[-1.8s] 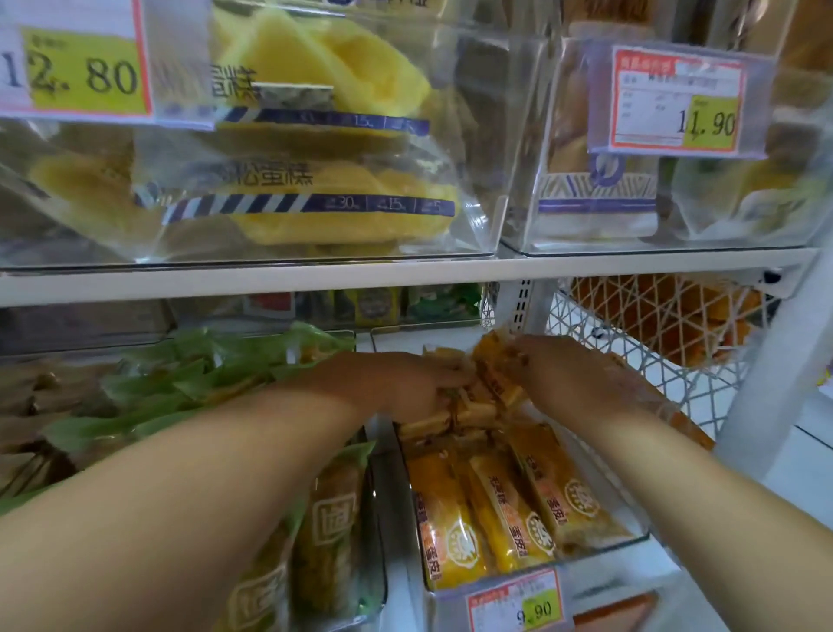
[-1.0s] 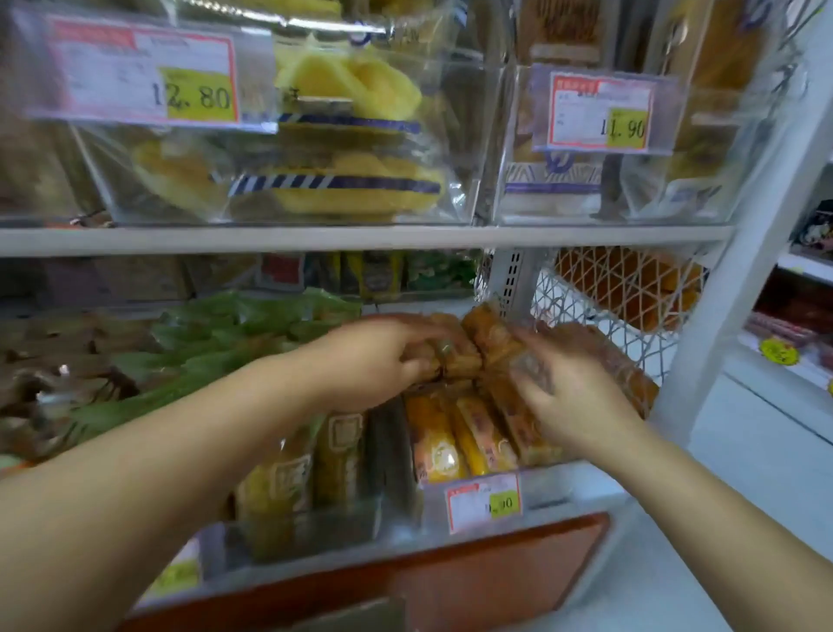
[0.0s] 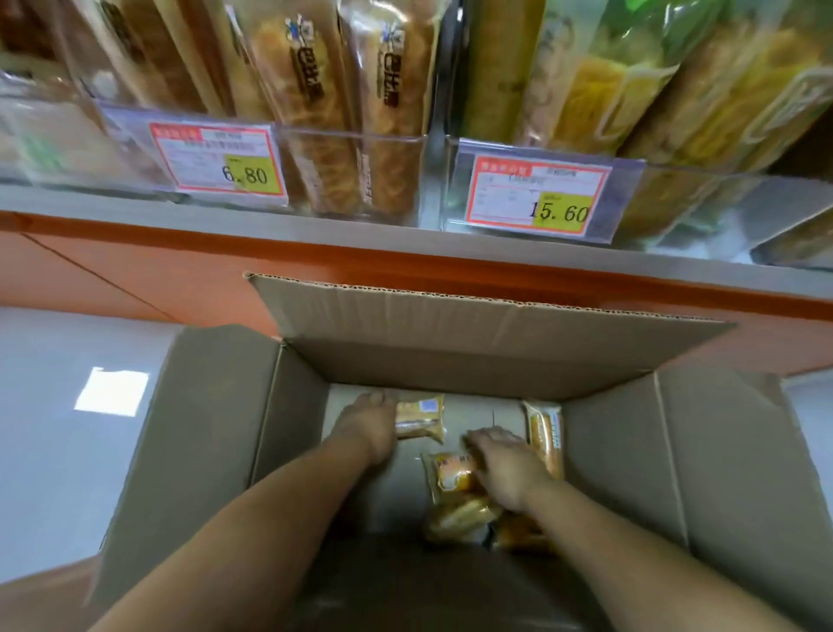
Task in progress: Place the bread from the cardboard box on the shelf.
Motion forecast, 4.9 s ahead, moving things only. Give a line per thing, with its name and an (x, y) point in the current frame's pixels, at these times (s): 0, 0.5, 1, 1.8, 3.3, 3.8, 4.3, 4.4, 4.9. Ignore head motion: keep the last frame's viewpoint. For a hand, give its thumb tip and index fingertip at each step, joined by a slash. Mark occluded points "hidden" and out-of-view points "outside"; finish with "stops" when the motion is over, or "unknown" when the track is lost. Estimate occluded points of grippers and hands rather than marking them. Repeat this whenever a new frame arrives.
yellow wrapped cake with green sticker: (411, 417) (419, 427) (461, 439) (487, 411) outside outside outside outside outside
yellow wrapped cake: (456, 473) (474, 463) (503, 461) (646, 436) outside stops
left hand: (397, 428)/(395, 396) (410, 448)/(411, 406) (484, 456)/(467, 429) (502, 458)/(486, 381) outside outside outside outside outside
right hand: (476, 464)/(466, 426) (483, 477)/(486, 443) (479, 479)/(502, 434) (652, 498)/(677, 426) outside outside outside outside outside

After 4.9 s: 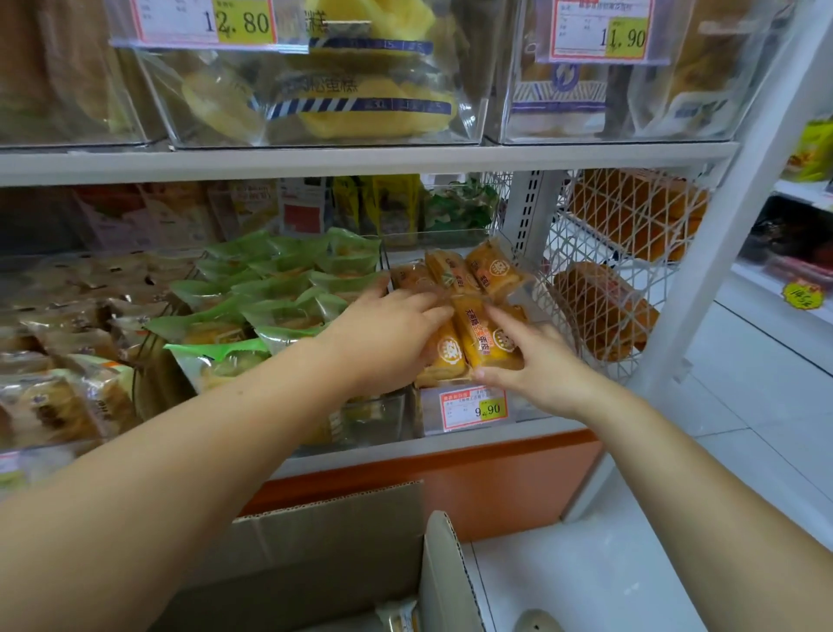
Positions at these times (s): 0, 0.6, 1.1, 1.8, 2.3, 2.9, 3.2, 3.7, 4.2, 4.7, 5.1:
yellow wrapped cake: outside outside outside outside outside (554, 299) (512, 300) (519, 314) stops
waffle bread in clear wrapper: (400, 616) (400, 616) (400, 616) (400, 616) (400, 616) (400, 616) (400, 616) (400, 616) (400, 616) (400, 616) outside
left hand: (443, 348)/(460, 306) outside outside outside outside/(311, 613) (523, 347)/(524, 295) (478, 367)/(465, 340) (483, 367)/(479, 318) (346, 587)/(375, 555) outside outside
right hand: (471, 368)/(484, 297) outside outside outside outside/(334, 601) (536, 316)/(566, 271) (508, 321)/(533, 289) (517, 322)/(532, 289) (464, 396)/(430, 394) outside/(378, 627) outside

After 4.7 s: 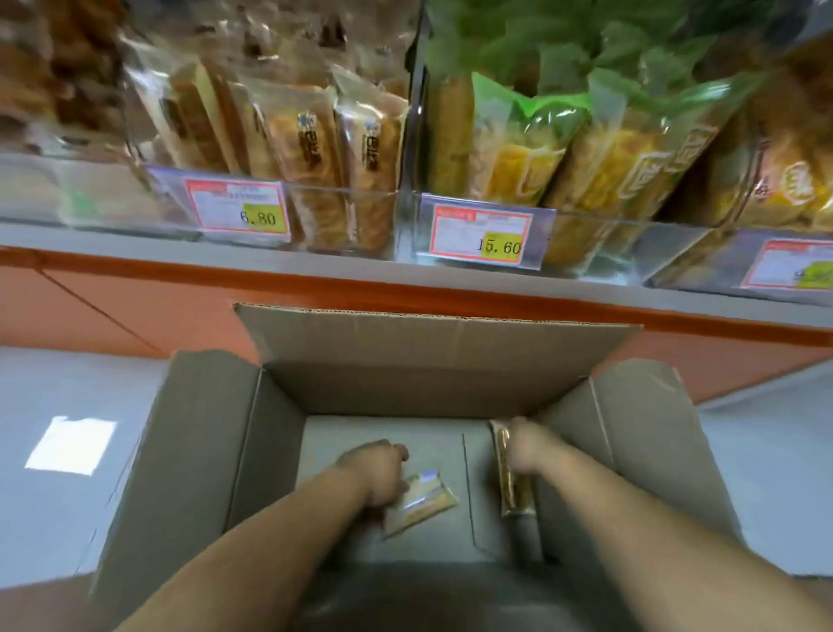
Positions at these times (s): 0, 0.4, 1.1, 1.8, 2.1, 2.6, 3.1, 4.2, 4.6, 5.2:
yellow wrapped cake: (419, 502) (428, 490) (392, 463) (402, 460) (398, 432) (118, 254) (4, 155) outside outside outside
waffle bread in clear wrapper: (513, 469) (507, 465) (432, 451) (464, 449) (458, 434) (332, 305) (231, 294) (251, 177) (158, 25) (151, 75)
left hand: (405, 476)/(407, 450) (420, 508)/(414, 474) (424, 480)/(413, 446) (425, 461)/(428, 440) (427, 434)/(422, 405) (207, 259)/(238, 226) (129, 172)/(164, 154) (131, 210)/(123, 172) (114, 97)/(86, 56) (106, 108)/(80, 68)
right hand: (514, 453)/(515, 442) (495, 479)/(521, 462) (413, 479)/(414, 448) (454, 467)/(434, 429) (448, 446)/(438, 401) (307, 297)/(346, 213) (194, 282)/(187, 211) (266, 203)/(291, 166) (198, 38)/outside (163, 25)/outside

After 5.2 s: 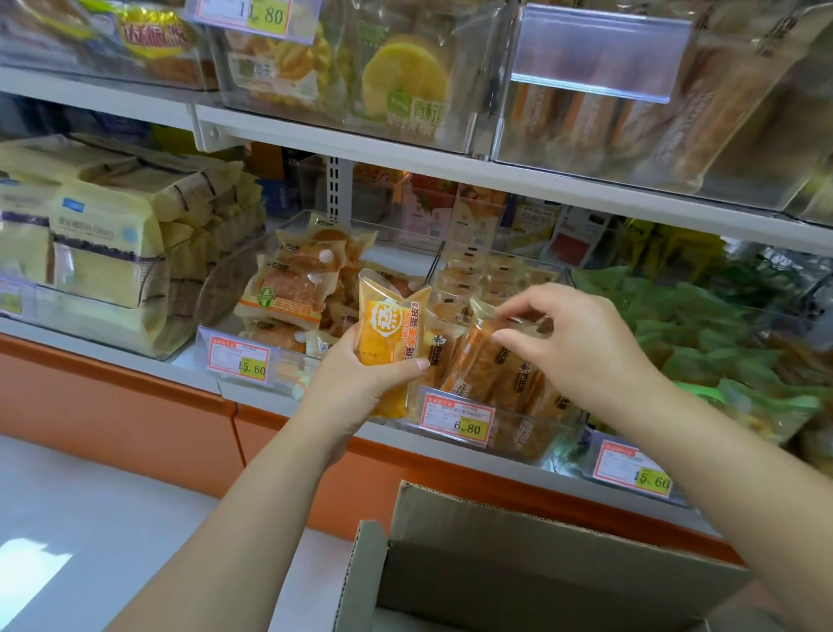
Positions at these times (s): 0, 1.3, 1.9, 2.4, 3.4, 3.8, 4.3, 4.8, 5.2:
yellow wrapped cake: (389, 341) (402, 377) (384, 351) (434, 345) outside (825, 336) (804, 342) outside outside
left hand: (426, 361)/(400, 329) (436, 402)/(426, 366) (375, 369)/(388, 351) (414, 364)/(425, 349) outside outside/(820, 360) (829, 396)/(807, 368) outside outside/(831, 301)
right hand: (490, 335)/(492, 306) (409, 337)/(402, 289) (398, 327)/(397, 283) (458, 333)/(463, 282) outside outside/(832, 313) (814, 334)/(810, 313) outside outside

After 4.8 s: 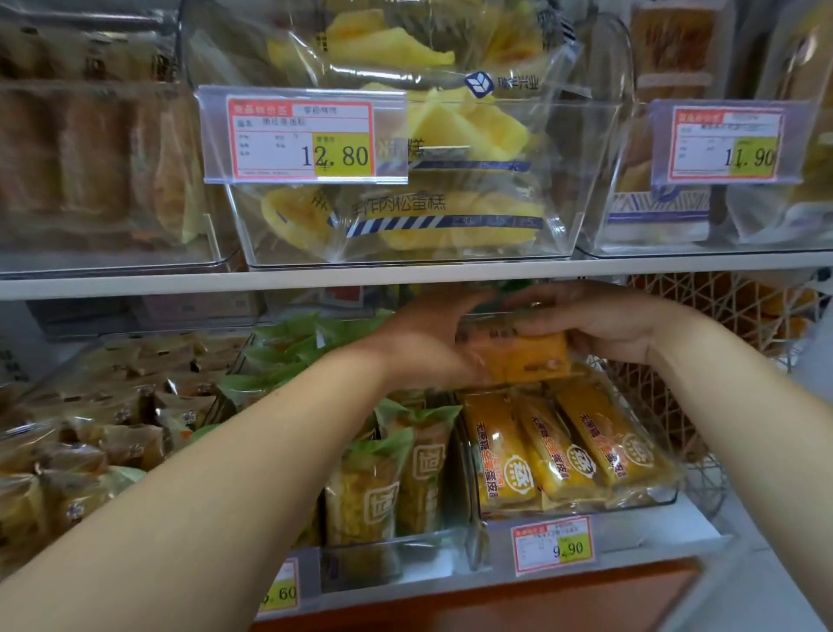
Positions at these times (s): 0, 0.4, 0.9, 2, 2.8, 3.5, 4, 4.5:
yellow wrapped cake: (518, 349) (482, 331) (484, 346) hidden hidden hidden hidden hidden
left hand: (501, 379)/(497, 292) (468, 325)/(451, 307) (437, 419)/(444, 396) outside outside outside outside (46, 461)/(82, 429)
right hand: (520, 331)/(494, 307) (485, 306)/(479, 302) (480, 330)/(473, 331) outside (57, 441)/(56, 447) outside outside/(20, 479) (28, 461)/(108, 390)

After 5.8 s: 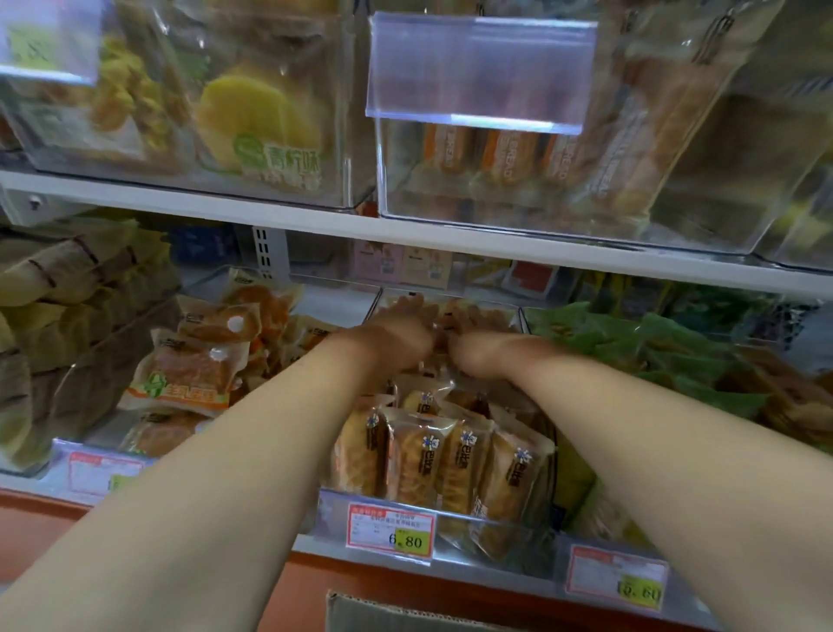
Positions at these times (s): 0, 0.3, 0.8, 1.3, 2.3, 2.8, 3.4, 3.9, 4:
left hand: (441, 327)/(438, 299) (394, 382)/(402, 338) (358, 393)/(355, 333) (352, 393)/(351, 340) (358, 398)/(354, 338) (362, 394)/(359, 346) (356, 391)/(364, 346) (340, 407)/(359, 389) (341, 406)/(360, 391)
right hand: (446, 341)/(448, 310) (435, 416)/(427, 364) (418, 429)/(455, 380) (403, 390)/(409, 358) (391, 381)/(406, 338) (405, 446)/(438, 376) (500, 378)/(485, 348) (495, 464)/(485, 406) (493, 457)/(485, 399)

